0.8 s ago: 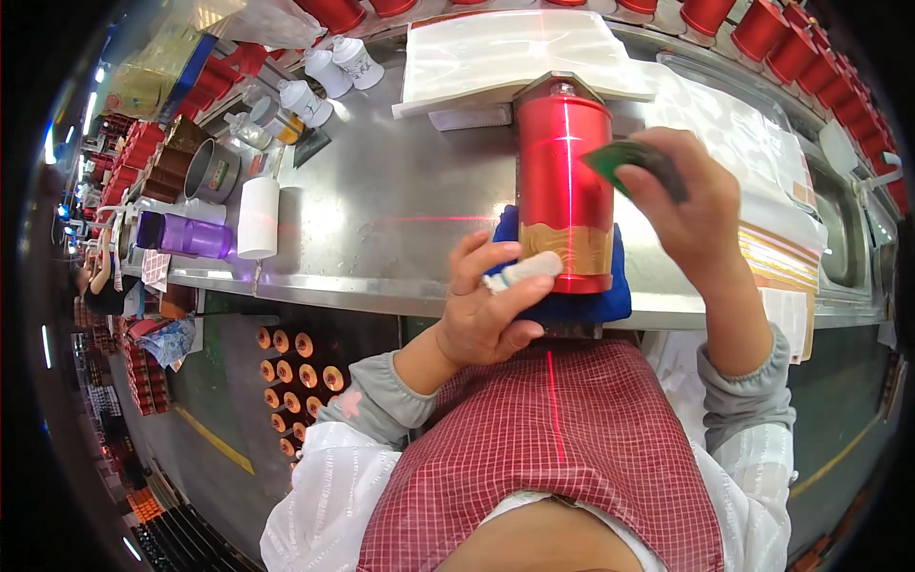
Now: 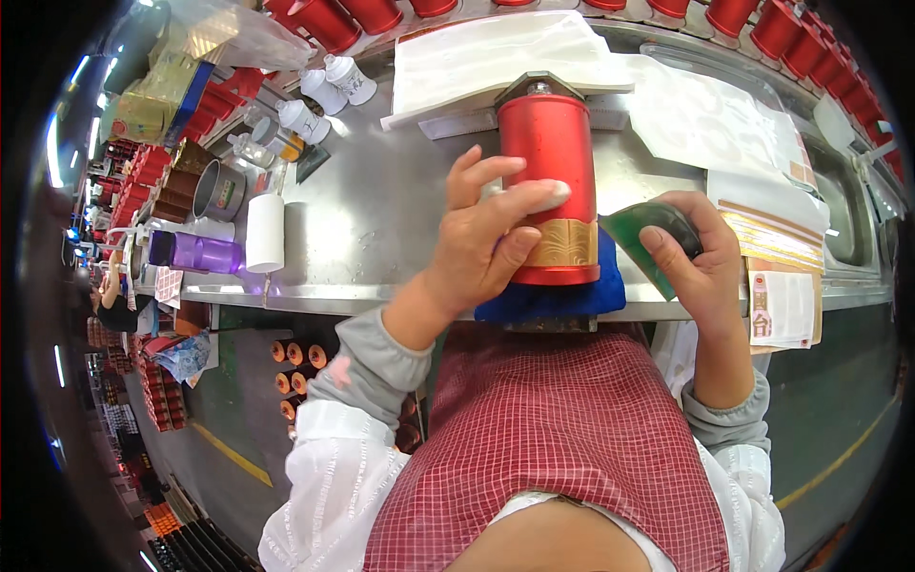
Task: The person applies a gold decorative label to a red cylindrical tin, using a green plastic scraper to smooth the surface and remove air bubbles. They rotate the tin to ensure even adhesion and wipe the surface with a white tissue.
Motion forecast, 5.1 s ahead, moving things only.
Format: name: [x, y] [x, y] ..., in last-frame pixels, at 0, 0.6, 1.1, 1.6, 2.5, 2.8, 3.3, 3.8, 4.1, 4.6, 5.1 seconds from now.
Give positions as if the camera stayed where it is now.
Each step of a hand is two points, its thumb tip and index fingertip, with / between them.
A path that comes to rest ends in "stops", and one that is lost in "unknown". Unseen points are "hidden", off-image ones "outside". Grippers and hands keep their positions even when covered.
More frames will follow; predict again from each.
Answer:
green plastic scraper: [648, 240] [639, 200] [644, 213] [637, 205] [641, 203] [642, 203] [618, 186] [578, 174] [584, 184] [587, 175] [634, 181]
left hand: [544, 239]/[552, 193] [535, 232]/[560, 186] [579, 249]/[608, 205] [582, 252]/[611, 206] [591, 256]/[618, 205] [579, 244]/[605, 199] [529, 221]/[503, 127] [537, 256]/[506, 158] [535, 250]/[505, 159] [535, 245]/[509, 159] [539, 242]/[545, 228]
right hand: [645, 234]/[651, 212] [630, 199]/[630, 175] [631, 209]/[635, 185] [625, 206]/[627, 181] [627, 207]/[628, 181] [628, 208]/[632, 182] [606, 185]/[601, 159] [572, 189]/[555, 156] [575, 190]/[556, 163] [573, 187]/[560, 160] [632, 174]/[619, 152]

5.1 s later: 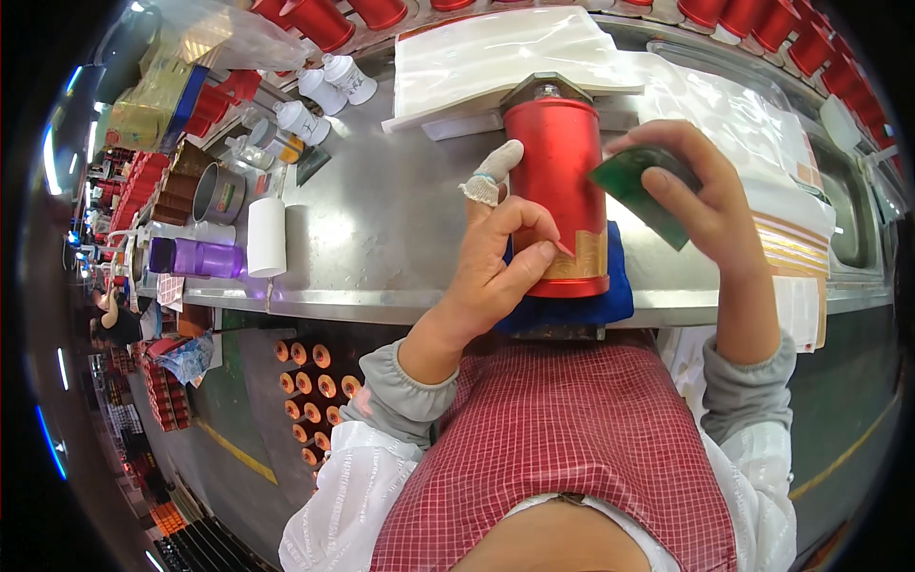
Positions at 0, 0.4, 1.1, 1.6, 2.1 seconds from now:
green plastic scraper: [643, 189] [612, 223] hidden hidden [648, 265]
left hand: [546, 250]/[552, 236] [546, 253]/[544, 219] [577, 290]/[527, 206] [575, 291]/[527, 209] [563, 296]/[529, 232]
right hand: [641, 182]/[628, 158] [589, 260]/[593, 248] [573, 248]/[603, 254] [576, 236]/[595, 250] [616, 266]/[625, 226]

